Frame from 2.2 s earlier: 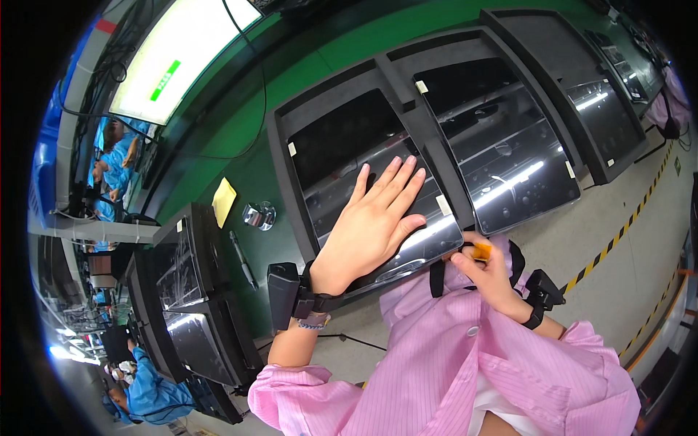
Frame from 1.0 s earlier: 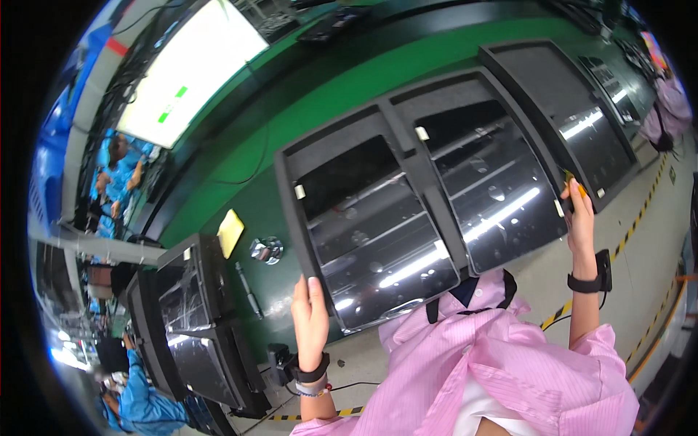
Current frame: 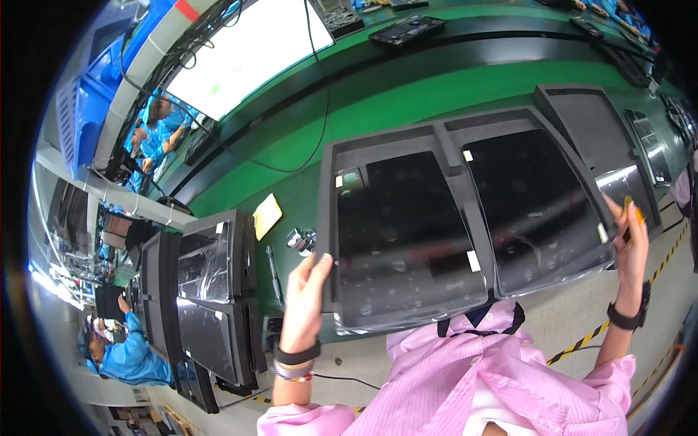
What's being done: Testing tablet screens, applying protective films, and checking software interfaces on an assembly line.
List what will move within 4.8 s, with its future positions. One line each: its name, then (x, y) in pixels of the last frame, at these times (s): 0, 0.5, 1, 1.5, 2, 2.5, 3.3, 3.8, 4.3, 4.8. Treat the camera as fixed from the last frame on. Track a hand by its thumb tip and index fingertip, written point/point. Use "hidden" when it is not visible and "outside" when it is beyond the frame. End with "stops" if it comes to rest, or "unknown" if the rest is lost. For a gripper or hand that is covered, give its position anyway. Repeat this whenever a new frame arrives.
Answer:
black foam tray with two tablets: (469, 218) (432, 90) (410, 89) (325, 128) stops
small test card with orange tab: (634, 210) (565, 30) (504, 59) (508, 46) (497, 108) (460, 319) (444, 322) (439, 319) (438, 315) (438, 304)
small test card with orange tab: (637, 214) (568, 30) (504, 58) (510, 44) (506, 112) (476, 326) (472, 308) (471, 309) (464, 311) (469, 310)
left hand: (325, 257)/(324, 251) (298, 114)/(305, 118) (328, 116)/(332, 119) (280, 192)/(291, 172) (293, 263)/(299, 241) (369, 308)/(373, 297) (443, 314)/(445, 312) (436, 309)/(441, 307) (422, 315)/(428, 293) (424, 303)/(432, 293)
right hand: (634, 203)/(629, 226) (566, 29)/(562, 42) (503, 54)/(499, 66) (506, 41)/(496, 47) (496, 107)/(491, 127) (459, 327)/(449, 327) (454, 299)/(451, 282) (454, 298)/(450, 281) (450, 302)/(447, 285) (455, 299)/(450, 283)

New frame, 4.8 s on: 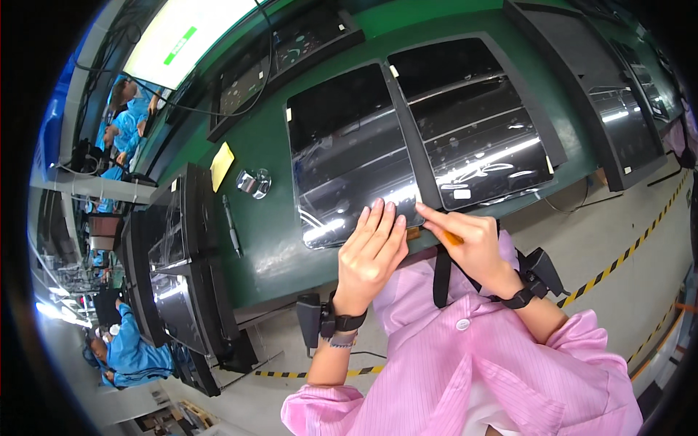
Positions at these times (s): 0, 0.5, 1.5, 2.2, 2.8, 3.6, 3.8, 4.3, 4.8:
small test card with orange tab: (450, 237) (539, 248) (543, 211) (547, 205) (545, 197) stops
left hand: (394, 234)/(401, 219) (465, 262)/(469, 247) (516, 193)/(520, 166) unknown
right hand: (432, 226)/(421, 204) (538, 243)/(492, 236) (540, 201)/(535, 205) (543, 196)/(537, 199) (548, 182)/(540, 180) (547, 183)/(547, 185) (557, 114)/(558, 110) (487, 72)/(494, 59) (526, 60)/(523, 56)

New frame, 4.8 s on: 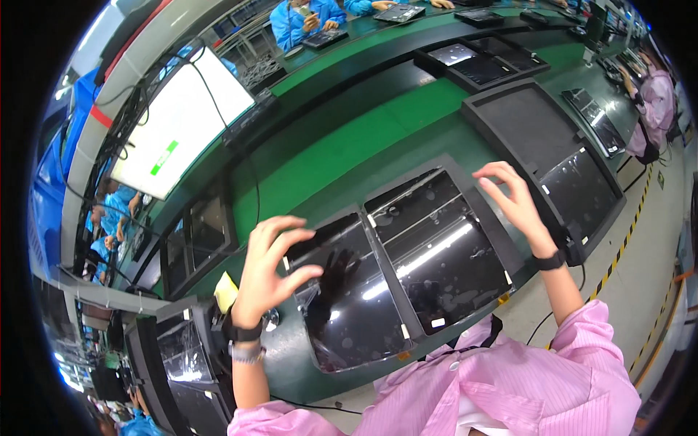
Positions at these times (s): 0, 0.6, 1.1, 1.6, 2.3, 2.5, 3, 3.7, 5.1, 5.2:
flat foam holder with two tablets: (393, 270) (393, 270) (393, 270) (393, 270) (393, 270) (393, 270) (393, 270) (392, 272) (407, 93) (406, 93)
small test card with orange tab: (405, 354) (405, 354) (405, 354) (405, 354) (405, 354) (405, 354) (405, 354) (405, 355) (425, 137) (425, 135)
small test card with orange tab: (505, 296) (505, 296) (505, 296) hidden hidden hidden hidden (503, 297) (499, 97) (497, 95)
left hand: (320, 274)/(306, 235) (329, 368)/(333, 350) (286, 310)/(284, 288) (306, 362)/(306, 343) (310, 368)/(310, 349) (314, 366)/(314, 348) (314, 372)/(318, 348) (295, 356)/(309, 338) (318, 131)/(345, 131) (320, 129)/(348, 131)
right hand: (484, 184)/(481, 176) (497, 290)/(487, 285) (482, 223)/(469, 210) (463, 313)/(449, 301) (455, 313)/(441, 306) (456, 309)/(443, 302) (455, 314)/(440, 306) (518, 234)/(515, 227) (485, 56)/(481, 67) (483, 56)/(480, 67)

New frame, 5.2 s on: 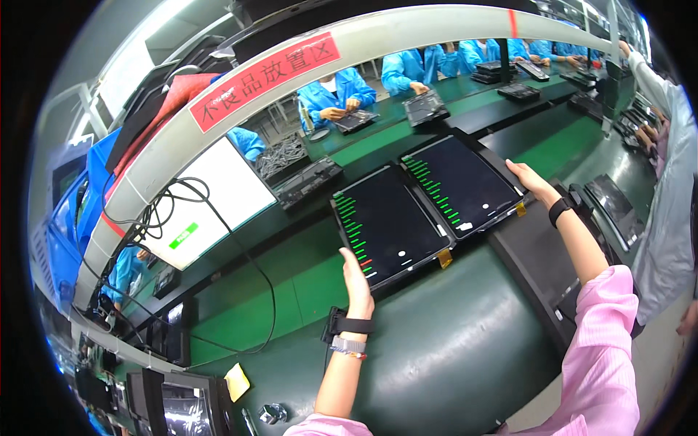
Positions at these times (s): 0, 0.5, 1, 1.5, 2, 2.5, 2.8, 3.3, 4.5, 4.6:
flat foam holder with two tablets: (429, 209) (420, 217) (398, 216) (349, 286) (377, 356) (379, 393) stops
black foam tray with two tablets: (483, 155) (483, 155) (466, 179) (429, 226) (459, 280) (484, 312) stops
small test card with orange tab: (445, 258) (442, 257) (412, 259) (366, 343) (411, 417) outside stops
small test card with orange tab: (520, 209) (504, 213) (486, 211) (455, 274) (497, 349) (494, 403) stops
chrome tally counter: (273, 414) (273, 414) (273, 414) (273, 414) (273, 414) (273, 414) (273, 414) (259, 414) outside outside
left hand: (340, 249)/(367, 250) (345, 259)/(352, 260) (311, 257)/(334, 259) (265, 344)/(285, 335) (290, 419)/(311, 409) outside outside/(267, 434) (272, 422)/(240, 410) outside outside
right hand: (508, 160)/(504, 170) (494, 173)/(502, 168) (479, 162)/(476, 180) (447, 212)/(454, 222) (488, 269)/(490, 271) (528, 314)/(524, 301) outside outside outside outside

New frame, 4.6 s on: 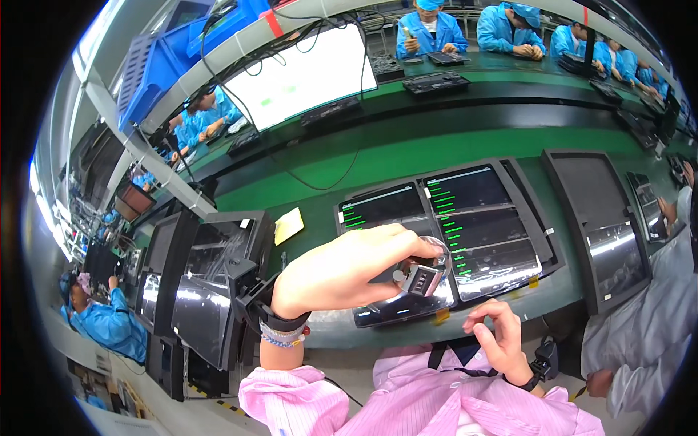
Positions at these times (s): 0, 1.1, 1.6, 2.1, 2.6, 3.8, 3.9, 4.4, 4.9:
chrome tally counter: (420, 276) hidden (306, 255) (309, 263) (314, 272) hidden hidden hidden hidden
left hand: (391, 292)/(434, 251) (330, 258)/(326, 238) (306, 276)/(314, 228) (312, 291)/(329, 238) (315, 304)/(338, 256) (298, 288)/(307, 260) (295, 277)/(303, 247) (312, 271)/(311, 253) (317, 284)/(306, 253)
right hand: (473, 327)/(473, 315) (440, 318)/(436, 313) (465, 315)/(466, 316) (465, 318)/(465, 317) (466, 316)/(464, 314) (438, 312)/(428, 317) (433, 313)/(424, 317) (432, 314)/(421, 320) (432, 318)/(422, 323)

